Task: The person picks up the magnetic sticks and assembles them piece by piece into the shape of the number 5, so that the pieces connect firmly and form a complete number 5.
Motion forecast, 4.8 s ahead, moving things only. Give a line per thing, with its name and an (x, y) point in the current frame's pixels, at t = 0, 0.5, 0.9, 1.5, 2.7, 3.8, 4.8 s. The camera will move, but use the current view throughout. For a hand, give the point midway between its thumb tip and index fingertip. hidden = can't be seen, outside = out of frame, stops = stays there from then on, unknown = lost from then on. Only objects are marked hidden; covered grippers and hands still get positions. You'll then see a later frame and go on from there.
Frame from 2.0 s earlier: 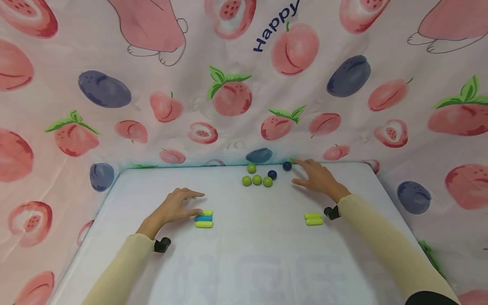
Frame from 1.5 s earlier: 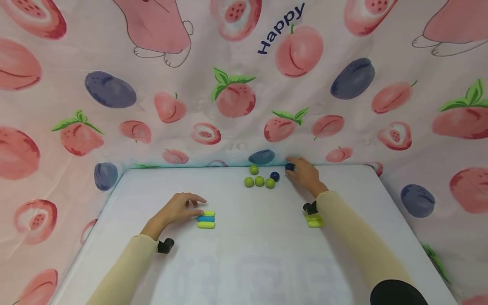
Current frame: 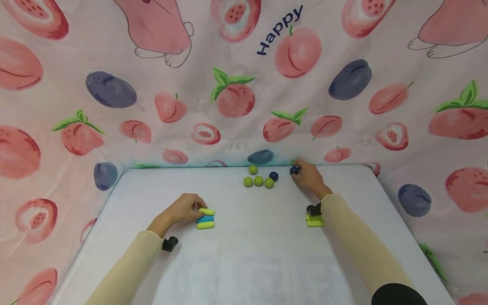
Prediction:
dark blue magnetic ball: (294, 170) (293, 176) (290, 183) (280, 194) (275, 204) stops
yellow-green magnetic stick: (207, 212) (206, 209) (207, 208) (216, 207) (242, 205) (262, 206) (262, 206)
left hand: (207, 212) (206, 211) (207, 209) (216, 208) (242, 206) (262, 206) (257, 193)
right hand: (294, 171) (293, 177) (290, 184) (280, 194) (275, 205) stops

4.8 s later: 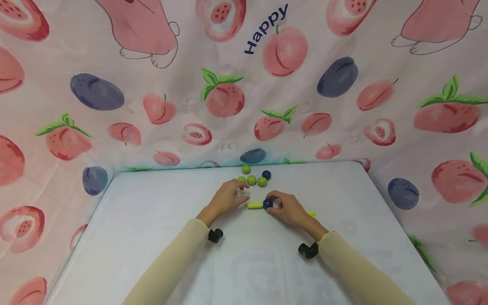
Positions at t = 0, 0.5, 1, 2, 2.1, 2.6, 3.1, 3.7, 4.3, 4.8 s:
green magnetic ball: (242, 180) (242, 180) (241, 181) (237, 179) (237, 179) (238, 184) (237, 193) (238, 198) stops
left hand: (250, 192) (245, 179) (246, 180) (239, 179) (240, 179) (240, 184) (239, 192) (239, 197) stops
right hand: (267, 204) (267, 204) (267, 204) (267, 204) (268, 204) (268, 204) (267, 200) (266, 197) stops

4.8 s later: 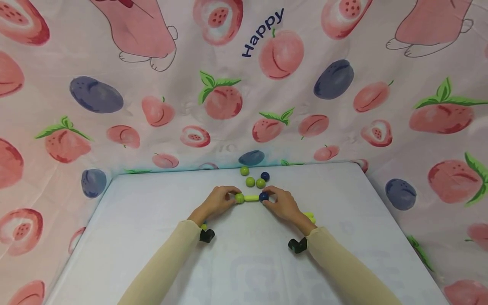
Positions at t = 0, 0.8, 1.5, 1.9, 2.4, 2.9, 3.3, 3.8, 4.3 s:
light blue magnetic stick: (200, 222) (200, 222) (200, 222) (199, 222) (199, 218) (200, 217) (201, 216) (210, 212) (220, 209)
left hand: (240, 197) (227, 199) (207, 212) (204, 218) (203, 216) (204, 217) (205, 216) (213, 214) (224, 211)

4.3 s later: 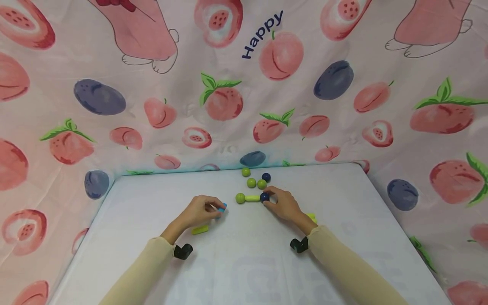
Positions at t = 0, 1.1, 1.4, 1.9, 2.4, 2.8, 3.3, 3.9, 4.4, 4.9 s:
light blue magnetic stick: (221, 209) (239, 207) (239, 206) (240, 207) (242, 209) stops
left hand: (225, 211) (243, 209) (244, 208) (244, 209) (246, 211) (248, 212) (248, 212) (247, 212) (245, 196) (249, 184)

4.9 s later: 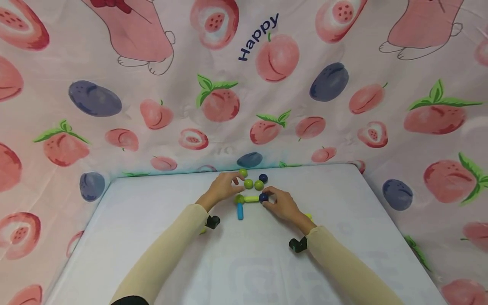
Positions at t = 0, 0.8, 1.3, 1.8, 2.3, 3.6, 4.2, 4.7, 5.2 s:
green magnetic ball: (249, 184) (249, 183) (248, 183) (247, 184) (245, 182) (233, 208) (234, 218) stops
left hand: (246, 185) (254, 182) (250, 183) (249, 184) (248, 183) (235, 208) (237, 218) stops
right hand: (264, 197) (263, 197) (263, 197) (263, 197) (263, 196) (264, 194) (264, 193) (264, 192) (256, 190)

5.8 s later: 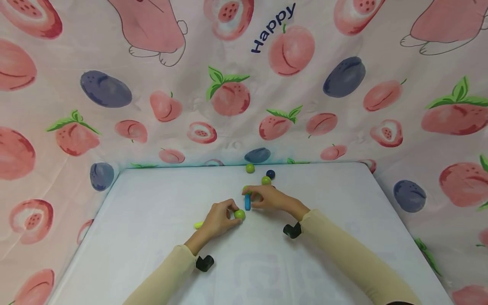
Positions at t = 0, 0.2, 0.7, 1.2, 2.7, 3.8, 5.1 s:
right hand: (249, 200) (248, 202) (248, 205) (247, 203) (267, 199) (306, 211) (305, 211)

